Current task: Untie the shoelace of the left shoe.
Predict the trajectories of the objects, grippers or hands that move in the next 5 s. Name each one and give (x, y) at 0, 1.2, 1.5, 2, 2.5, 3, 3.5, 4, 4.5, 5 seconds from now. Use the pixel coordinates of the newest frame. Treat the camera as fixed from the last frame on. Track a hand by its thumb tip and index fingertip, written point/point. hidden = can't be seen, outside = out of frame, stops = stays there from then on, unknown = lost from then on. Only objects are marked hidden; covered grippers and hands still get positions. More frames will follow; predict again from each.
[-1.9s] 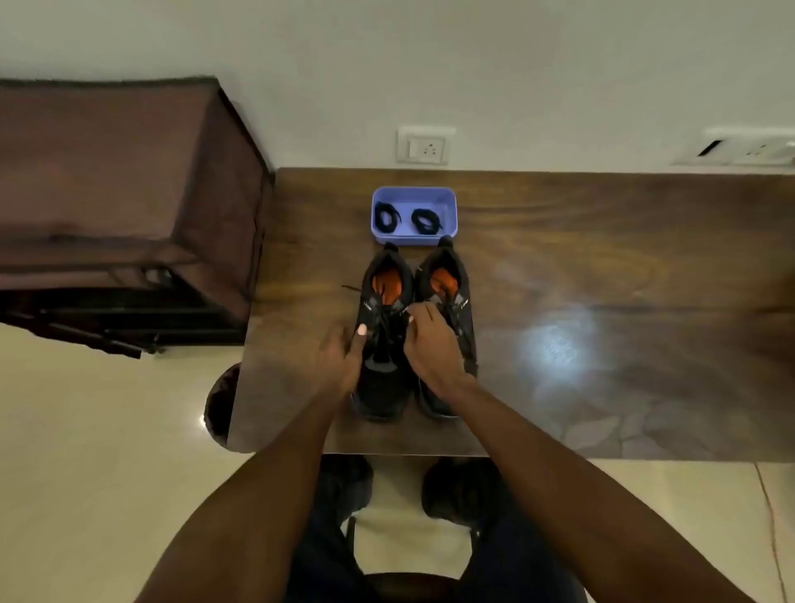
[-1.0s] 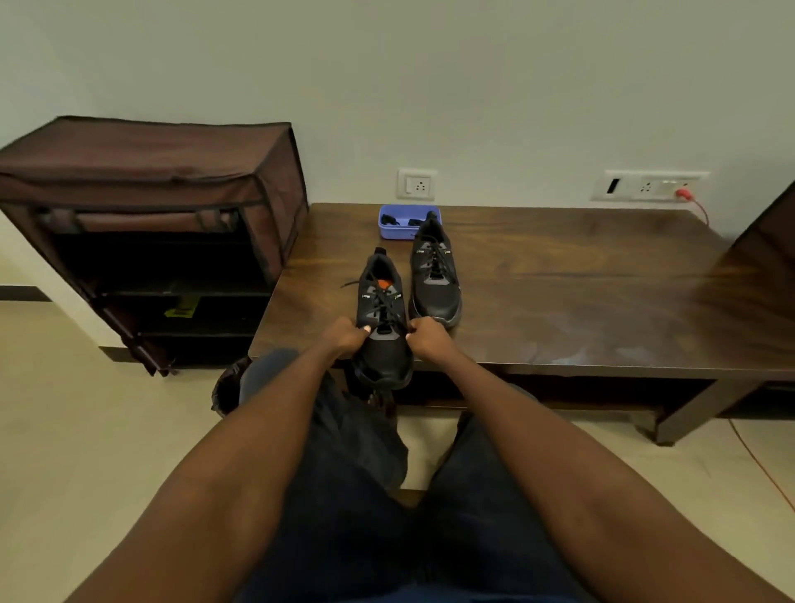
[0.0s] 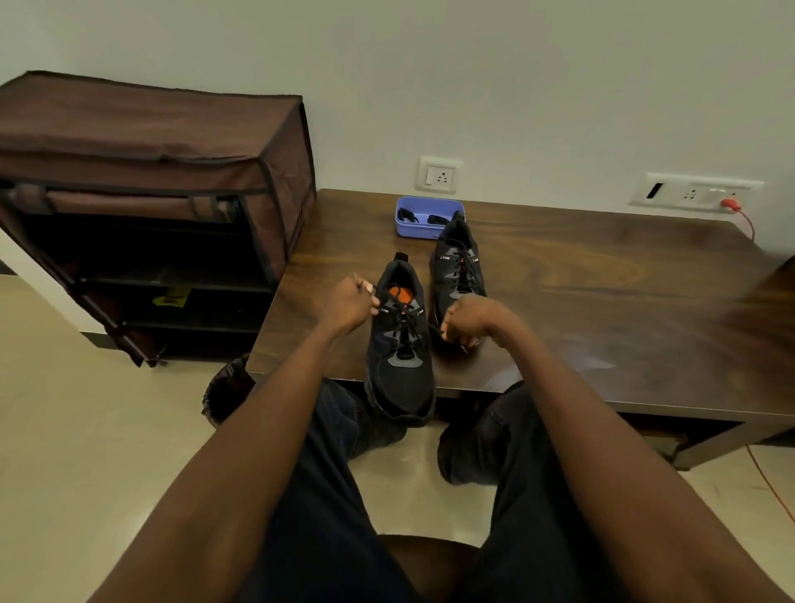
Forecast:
black shoelace: (404, 326) (398, 331) (397, 332) (397, 341) (395, 335) (396, 333) (396, 332) (395, 320) (394, 333) (394, 337)
left hand: (362, 290)/(369, 292) (333, 274)/(338, 274) (349, 288)/(342, 255) (374, 293)/(381, 295) (400, 300)/(402, 306) (402, 299)/(412, 301) (383, 297)/(387, 298) (384, 282)/(381, 271) (304, 283)/(286, 293) (399, 288)/(378, 301)
right hand: (449, 334)/(447, 337) (484, 308)/(489, 311) (442, 308)/(440, 303) (429, 390)/(428, 396) (405, 303)/(397, 302) (419, 303)/(414, 306) (427, 300)/(422, 304) (439, 286)/(434, 275) (497, 298)/(506, 289) (399, 293)/(422, 310)

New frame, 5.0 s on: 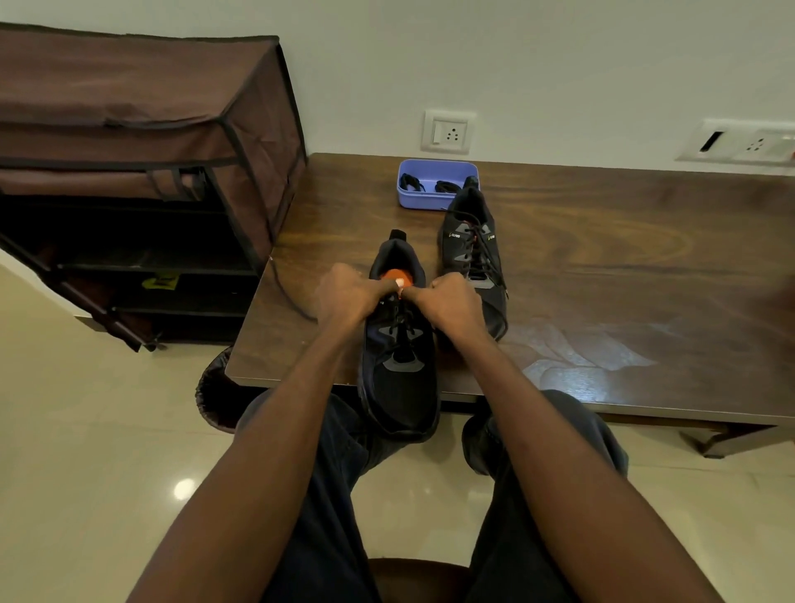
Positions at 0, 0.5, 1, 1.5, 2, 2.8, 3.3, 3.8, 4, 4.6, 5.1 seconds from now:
black sneaker with orange insole: (399, 341) (400, 339) (400, 335) (400, 339) (401, 340) (405, 340) (413, 339) stops
black shoelace: (400, 321) (405, 318) (405, 310) (407, 314) (410, 320) (404, 318) (412, 317) stops
left hand: (398, 279)/(373, 297) (400, 280)/(395, 271) (361, 274)/(361, 286) (395, 280)/(399, 285) (416, 292)/(417, 291) (387, 287)/(377, 290) (407, 273)/(380, 296) (397, 280)/(389, 292) (399, 277)/(389, 287) (403, 284)/(403, 280) (402, 282)/(399, 278)
right hand: (399, 285)/(426, 306) (428, 293)/(430, 304) (427, 289)/(435, 302) (426, 288)/(441, 301) (427, 291)/(444, 304) (425, 286)/(437, 305) (411, 293)/(412, 298) (450, 284)/(437, 285) (451, 283)/(446, 266) (504, 274)/(506, 271) (458, 274)/(450, 273)

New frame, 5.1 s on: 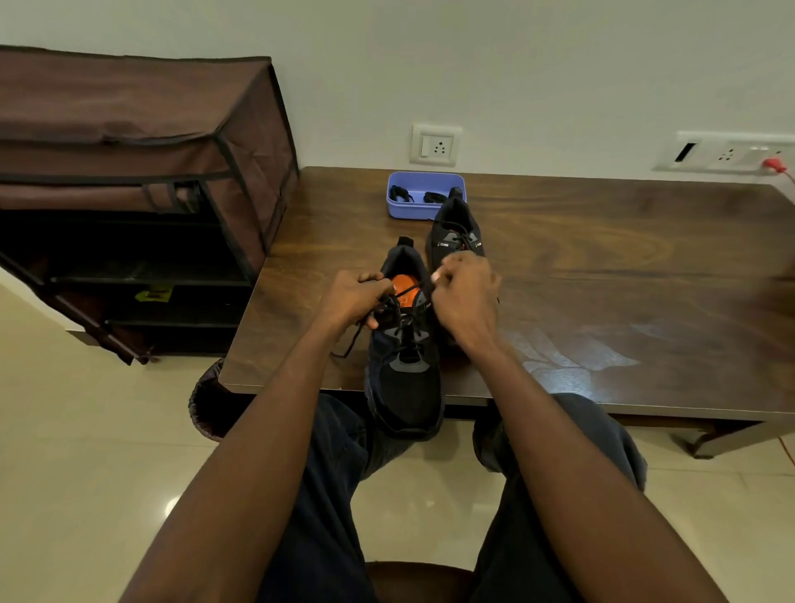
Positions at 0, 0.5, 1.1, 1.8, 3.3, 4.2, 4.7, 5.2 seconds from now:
black shoelace: (406, 318) (408, 325) (406, 324) (411, 318) (415, 318) (416, 326) (419, 331) (413, 331)
right hand: (444, 279)/(437, 278) (424, 294)/(415, 293) (426, 303)/(424, 300) (457, 296)/(449, 292) (462, 293)/(457, 302) (449, 308)/(437, 302) (469, 328)/(470, 338) (429, 287)/(435, 276)

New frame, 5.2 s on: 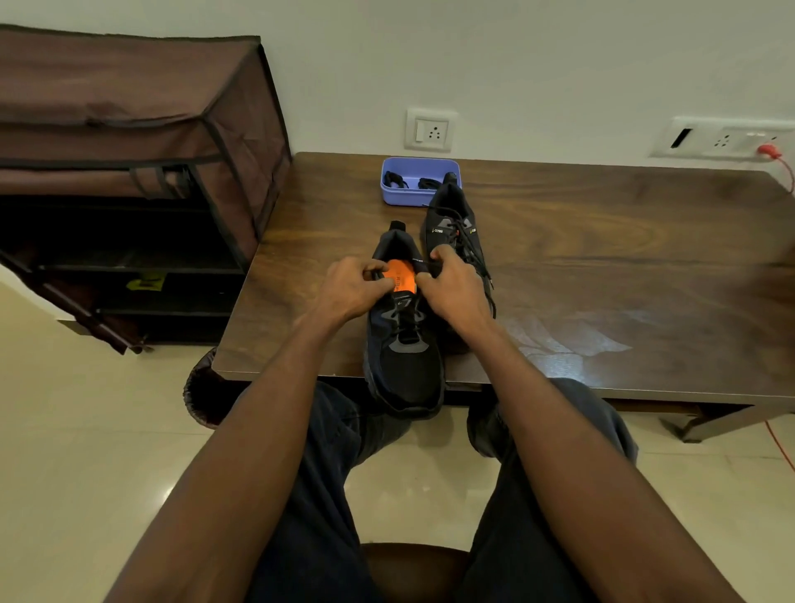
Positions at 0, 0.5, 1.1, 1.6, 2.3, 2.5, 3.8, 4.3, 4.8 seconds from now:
left hand: (390, 281)/(390, 267) (410, 300)/(410, 296) (406, 298)/(404, 295) (386, 277)/(388, 250) (367, 261)/(362, 235) (404, 294)/(398, 301) (416, 300)/(420, 304) (374, 276)/(379, 270) (353, 273)/(361, 278)
right hand: (422, 273)/(428, 262) (423, 276)/(416, 284) (418, 277)/(409, 274) (422, 274)/(411, 278) (413, 276)/(408, 276) (414, 276)/(409, 278) (418, 287)/(415, 260) (411, 286)/(408, 258) (415, 280)/(409, 284)

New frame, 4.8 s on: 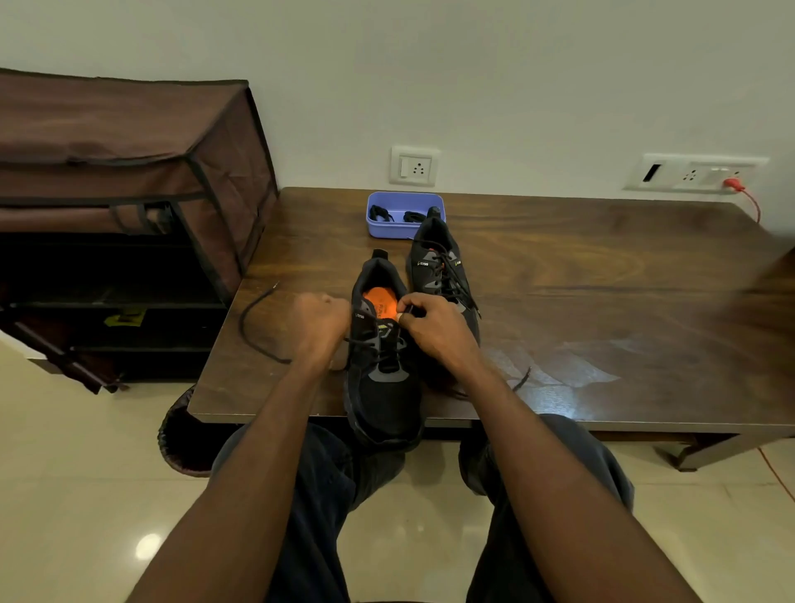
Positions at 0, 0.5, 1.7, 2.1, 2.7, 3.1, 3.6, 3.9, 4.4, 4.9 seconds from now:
left hand: (337, 308)/(345, 313) (391, 334)/(395, 338) (369, 309)/(370, 290) (364, 305)/(373, 301) (387, 305)/(367, 326) (364, 314)/(360, 328) (374, 309)/(356, 331) stops
right hand: (400, 314)/(395, 318) (395, 317)/(398, 323) (402, 312)/(396, 314) (407, 311)/(397, 314) (392, 327)/(392, 304) (414, 320)/(398, 309) (385, 341)/(379, 336) (411, 329)/(409, 315) (390, 334)/(385, 328) (408, 318)/(407, 294)

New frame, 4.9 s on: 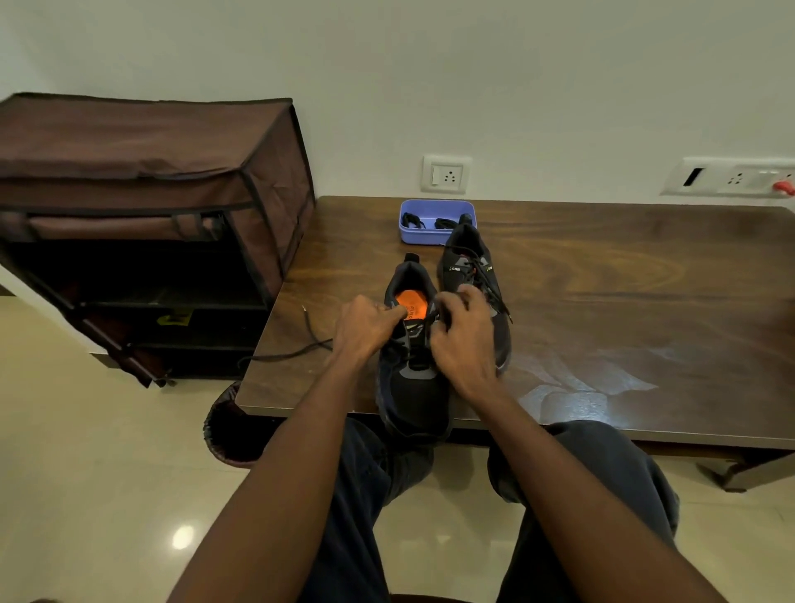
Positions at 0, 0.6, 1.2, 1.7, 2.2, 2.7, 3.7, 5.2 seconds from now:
left hand: (406, 308)/(392, 329) (404, 308)/(389, 328) (401, 306)/(391, 326) (406, 307)/(390, 329) (412, 308)/(400, 331) (413, 310)/(395, 331) (389, 293)/(373, 295) (394, 317)/(388, 336)
right hand: (441, 321)/(440, 298) (476, 324)/(477, 310) (485, 309)/(474, 311) (421, 325)/(414, 330) (464, 338)/(458, 322) (425, 331)/(419, 320) (412, 330)/(434, 321) (414, 335)/(415, 328)

